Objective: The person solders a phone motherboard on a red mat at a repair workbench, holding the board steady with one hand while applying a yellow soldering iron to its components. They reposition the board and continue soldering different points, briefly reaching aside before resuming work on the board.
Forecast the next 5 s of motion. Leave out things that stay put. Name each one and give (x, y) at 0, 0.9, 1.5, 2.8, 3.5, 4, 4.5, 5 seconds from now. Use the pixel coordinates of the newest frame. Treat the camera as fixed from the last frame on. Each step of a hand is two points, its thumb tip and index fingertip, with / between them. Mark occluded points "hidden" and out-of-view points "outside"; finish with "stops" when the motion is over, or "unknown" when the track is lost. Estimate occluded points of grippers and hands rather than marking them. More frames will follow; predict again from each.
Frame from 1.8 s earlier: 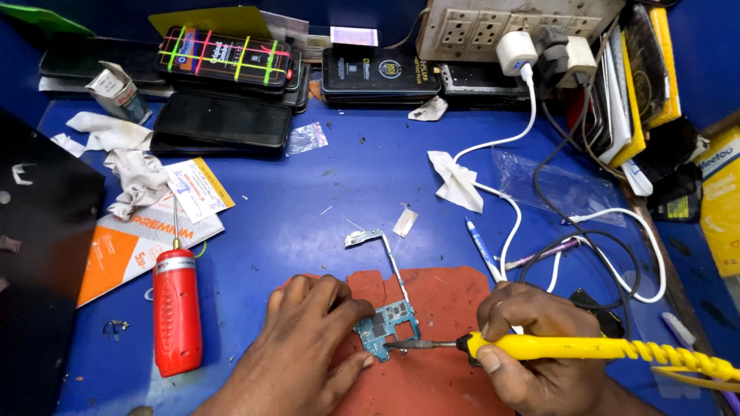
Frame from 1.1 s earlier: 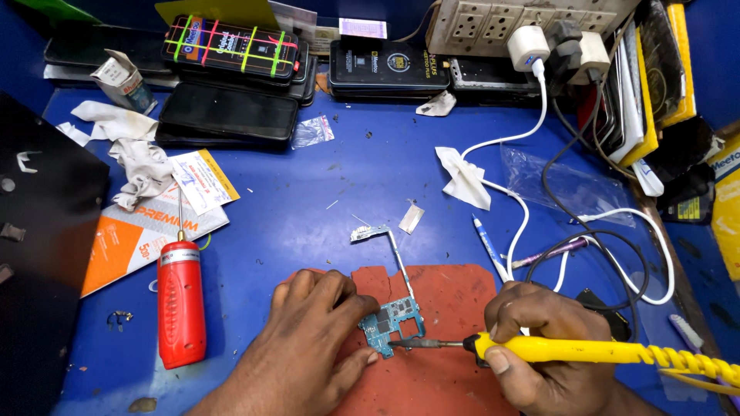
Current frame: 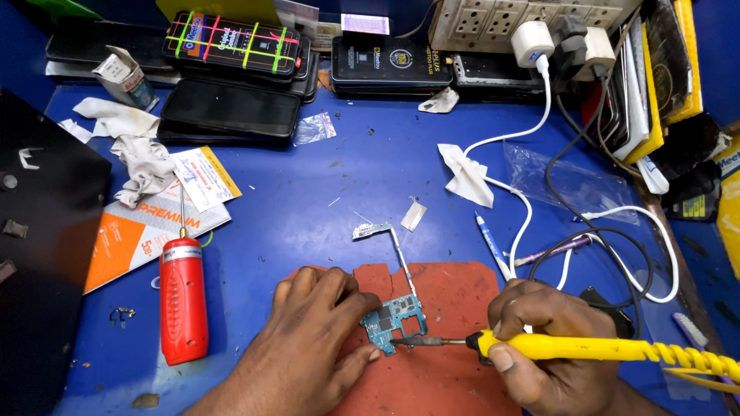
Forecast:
yellow soldering iron: (546, 347) (547, 343) (554, 321) (548, 326) (546, 330) (546, 325) (546, 317) (545, 318)
blue phone motherboard: (393, 320) (391, 320) (393, 323) (391, 329) (392, 335) (390, 330) stops
left hand: (375, 358)/(377, 305) (373, 360)/(375, 307) (369, 362)/(371, 310) (363, 365)/(367, 314) (363, 367)/(371, 320) (364, 362)/(371, 312) (362, 357)/(372, 305) (366, 358)/(373, 304)
right hand: (499, 342)/(509, 328) (495, 338)/(505, 324) (506, 313)/(517, 304) (499, 317)/(512, 308) (503, 322)/(515, 308) (496, 315)/(509, 305) (491, 310)/(504, 298) (496, 311)/(507, 299)

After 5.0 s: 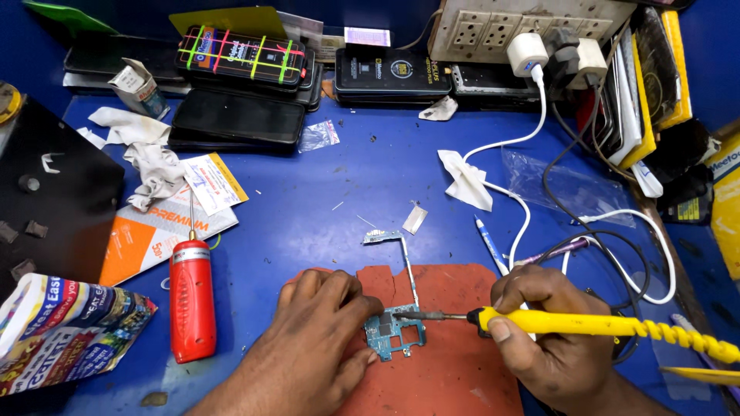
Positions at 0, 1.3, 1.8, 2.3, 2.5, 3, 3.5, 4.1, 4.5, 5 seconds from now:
yellow soldering iron: (543, 321) (512, 259) (511, 259) (513, 261) (513, 262) (519, 264) (526, 270) (525, 275) stops
colorful printed snack pouch: (69, 329) (71, 293) (97, 295) (113, 336) (124, 355) (154, 410) (172, 402) (182, 350) (118, 270) (167, 314)
left hand: (370, 362)/(377, 309) (86, 295)/(42, 283) (129, 306)/(96, 308) (172, 346)/(151, 333) (160, 359)/(127, 352) (27, 381)/(58, 384) (140, 369)/(167, 360) (129, 291)/(108, 339) (133, 232)/(96, 284) (183, 222)/(136, 246)
right hand: (496, 315)/(507, 304) (481, 259)/(492, 250) (479, 260)/(486, 250) (478, 262)/(487, 251) (479, 262)/(487, 254) (482, 263)/(490, 255) (486, 271)/(494, 260) (482, 277)/(490, 266) stops

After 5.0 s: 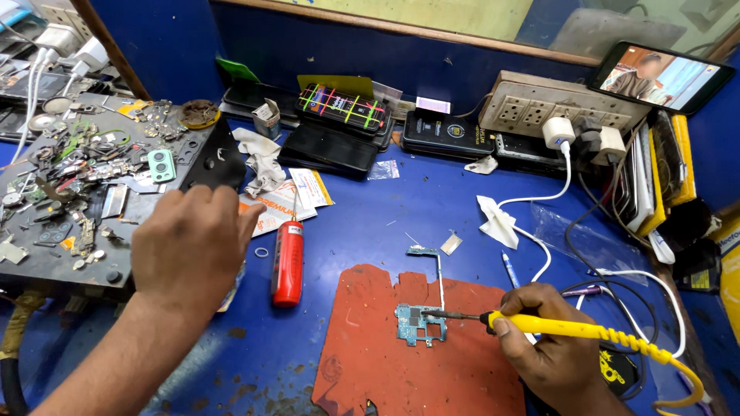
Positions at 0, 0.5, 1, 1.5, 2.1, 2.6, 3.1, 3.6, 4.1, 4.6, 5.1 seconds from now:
yellow soldering iron: (541, 325) (544, 329) (547, 326) (558, 329) (576, 369) (604, 384) (592, 396) (590, 399) (585, 390) stops
blue phone motherboard: (421, 324) (421, 324) (421, 324) (421, 324) (421, 324) (420, 354) (420, 368) stops
colorful printed snack pouch: (231, 284) (230, 268) (223, 275) stops
left hand: (260, 215)/(224, 225) (226, 184)/(197, 216) (289, 277)/(327, 295) (451, 281)/(482, 292) (403, 333)/(403, 297) outside/(400, 352) outside/(400, 365) outside/(400, 360) outside/(395, 366) stops
right hand: (501, 320)/(508, 309) (501, 324)/(510, 313) (509, 319)/(518, 312) (513, 322)/(522, 314) (529, 354)/(540, 342) (565, 372)/(582, 360) (552, 383)/(568, 374) (546, 381)/(559, 374) (546, 377)/(556, 367) (544, 378)/(555, 368) (540, 381)/(550, 369)

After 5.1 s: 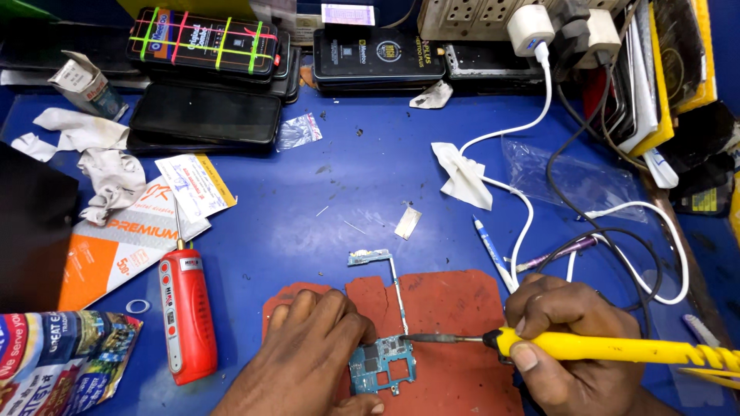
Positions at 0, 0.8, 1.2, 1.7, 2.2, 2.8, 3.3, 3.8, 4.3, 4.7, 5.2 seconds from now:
yellow soldering iron: (567, 347) (564, 347) (562, 342) (557, 343) (555, 343) stops
left hand: (375, 414)/(366, 341) (376, 409)/(370, 339) (372, 401)/(366, 337) (370, 402)/(366, 335) (372, 401)/(365, 334) (371, 398)/(365, 330) stops
right hand: (518, 340)/(528, 325) (515, 338)/(525, 325) (513, 335)/(521, 320) (509, 336)/(517, 322) (506, 339)/(514, 325) stops

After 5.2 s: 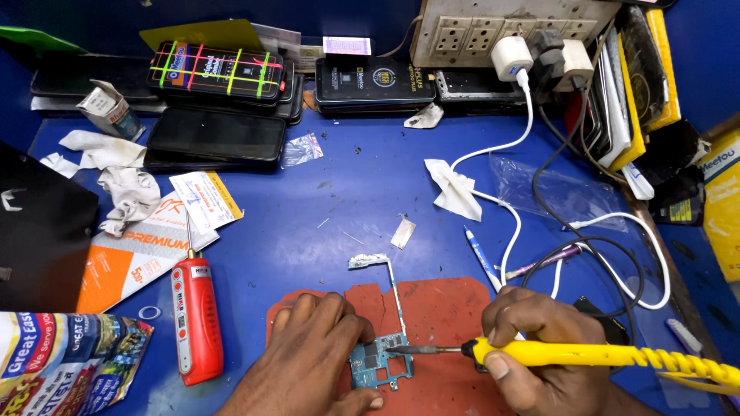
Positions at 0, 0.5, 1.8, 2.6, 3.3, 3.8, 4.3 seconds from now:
yellow soldering iron: (539, 352) (538, 353) (676, 86) (624, 37) (617, 17) (675, 14) (652, 250)
blue phone motherboard: (380, 361) (381, 360) (394, 350) (395, 350) (395, 351) (394, 349) (396, 345)
left hand: (374, 408)/(366, 341) (375, 406)/(367, 339) (385, 393)/(375, 331) (386, 397)/(376, 334) (389, 400)/(376, 335) (388, 397)/(377, 330) (386, 388)/(380, 326)
right hand: (492, 351)/(502, 337) (493, 350)/(503, 338) (652, 85)/(653, 50) (602, 53)/(610, 10) (602, 42)/(606, 12) (663, 40)/(660, 12) (662, 239)/(618, 248)

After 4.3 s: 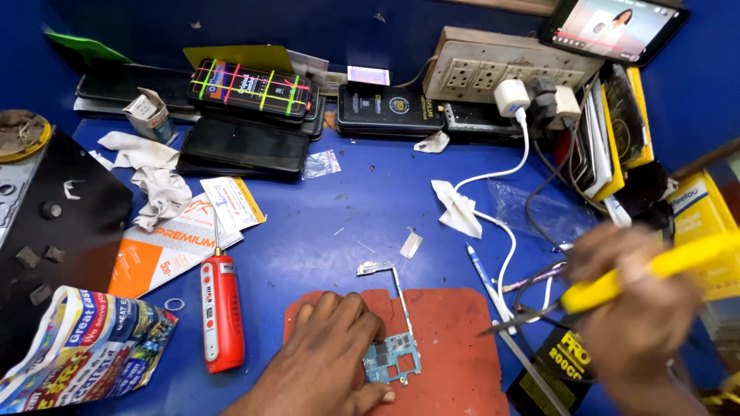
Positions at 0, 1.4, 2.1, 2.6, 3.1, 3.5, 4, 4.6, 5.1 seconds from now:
yellow soldering iron: (630, 275) (542, 362) (534, 358) stops
blue phone motherboard: (392, 358) (380, 365) stops
right hand: (638, 264)/(600, 272) (518, 354)/(508, 353) (507, 345)/(502, 346) stops

